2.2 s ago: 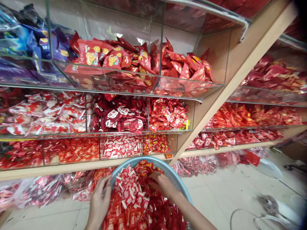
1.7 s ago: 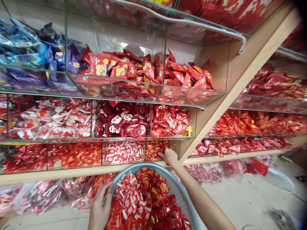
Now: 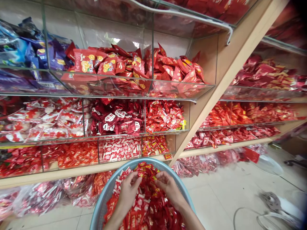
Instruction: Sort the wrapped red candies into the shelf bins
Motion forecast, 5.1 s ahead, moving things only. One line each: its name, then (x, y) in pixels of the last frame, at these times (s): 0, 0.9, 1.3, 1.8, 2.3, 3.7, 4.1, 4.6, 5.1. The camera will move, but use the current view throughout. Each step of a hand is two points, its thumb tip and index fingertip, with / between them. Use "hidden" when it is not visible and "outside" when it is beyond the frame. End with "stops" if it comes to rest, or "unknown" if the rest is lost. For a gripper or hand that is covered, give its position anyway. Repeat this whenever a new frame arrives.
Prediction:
small red and yellow wrapped candy: (155, 178) (157, 171) hidden hidden hidden hidden hidden hidden hidden
small red and yellow wrapped candy: hidden hidden hidden hidden hidden (156, 173) (156, 167) (150, 168) hidden
left hand: (142, 177)/(142, 175) (147, 184)/(156, 177) (119, 181)/(122, 171) (108, 187)/(109, 179) (107, 187)/(110, 180) (139, 177)/(140, 176) (143, 186)/(145, 180) (144, 188)/(144, 181) (145, 187)/(145, 180)
right hand: (156, 180)/(157, 179) (158, 174)/(159, 171) (153, 169)/(152, 169) (158, 153)/(162, 146) (164, 148)/(163, 145) (158, 175)/(157, 171) (156, 168)/(158, 163) (153, 170)/(150, 164) (157, 169)/(155, 165)

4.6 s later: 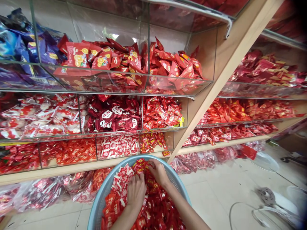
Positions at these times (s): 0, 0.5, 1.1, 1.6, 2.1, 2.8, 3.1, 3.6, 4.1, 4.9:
left hand: (142, 184)/(142, 177) (143, 183)/(143, 177) (144, 166)/(142, 165) (109, 181)/(105, 178) (102, 185)/(101, 182) (103, 186)/(102, 183) stops
right hand: (151, 166)/(148, 161) (155, 165)/(153, 162) (160, 158)/(158, 156) (161, 146)/(161, 143) (162, 146)/(162, 144) (156, 160)/(157, 159) (154, 164)/(157, 166) (159, 165)/(155, 164) (164, 143)/(162, 142) (158, 150)/(158, 150)

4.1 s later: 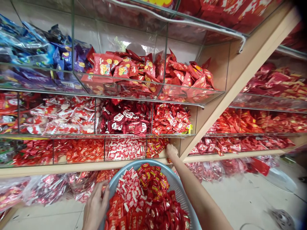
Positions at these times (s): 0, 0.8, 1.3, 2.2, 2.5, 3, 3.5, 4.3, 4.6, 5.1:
right hand: (169, 148)/(168, 148) (165, 155)/(164, 156) (159, 162)/(159, 163) (155, 153)/(154, 155) (150, 156)/(148, 153) (156, 151)/(156, 153) (158, 170)/(158, 169) (153, 158)/(151, 158) (151, 154)/(153, 154) (159, 157)/(158, 156)

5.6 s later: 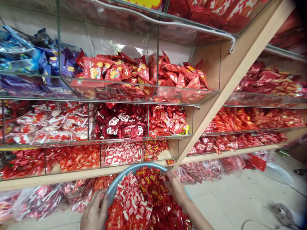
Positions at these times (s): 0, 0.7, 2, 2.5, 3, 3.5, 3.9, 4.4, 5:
right hand: (166, 180)/(163, 177) (162, 178)/(161, 177) (164, 158)/(163, 156) (166, 176)/(166, 173) (162, 178)/(159, 178) (158, 174)/(157, 174) (146, 160)/(147, 160) (156, 151)/(156, 151) (170, 177)/(170, 178)

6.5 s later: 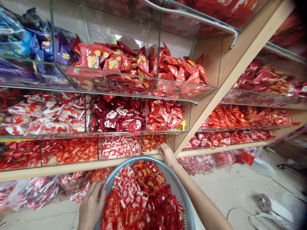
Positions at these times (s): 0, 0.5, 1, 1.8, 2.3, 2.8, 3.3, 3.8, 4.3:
blue plastic basket of candies: (144, 203) (144, 203) (144, 203) (144, 203) (144, 203) (144, 203) (144, 203) (143, 209) (145, 216)
small red and yellow wrapped candy: hidden hidden hidden (168, 169) (161, 165) (163, 164) (160, 166) hidden hidden
left hand: (106, 187)/(107, 183) (106, 187)/(107, 183) (102, 204)/(104, 198) (103, 203)/(104, 196) (102, 204)/(103, 196) (102, 203)/(104, 195) (102, 203)/(103, 195) (102, 199)/(99, 191) (101, 201)/(101, 198)
right hand: (162, 150)/(158, 149) (155, 145)/(152, 143) (154, 144)/(154, 146) (166, 171)/(166, 170) (162, 167)/(160, 166) (164, 166)/(163, 166) (162, 168)/(160, 167) (179, 182)/(179, 178) (187, 201)/(184, 198)

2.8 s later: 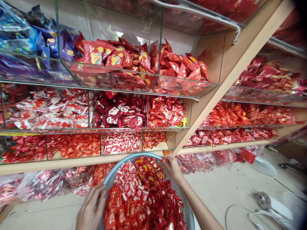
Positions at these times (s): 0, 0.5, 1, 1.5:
right hand: (164, 162)/(163, 162) (163, 164)/(160, 163) (179, 178)/(179, 174) (186, 195)/(184, 193)

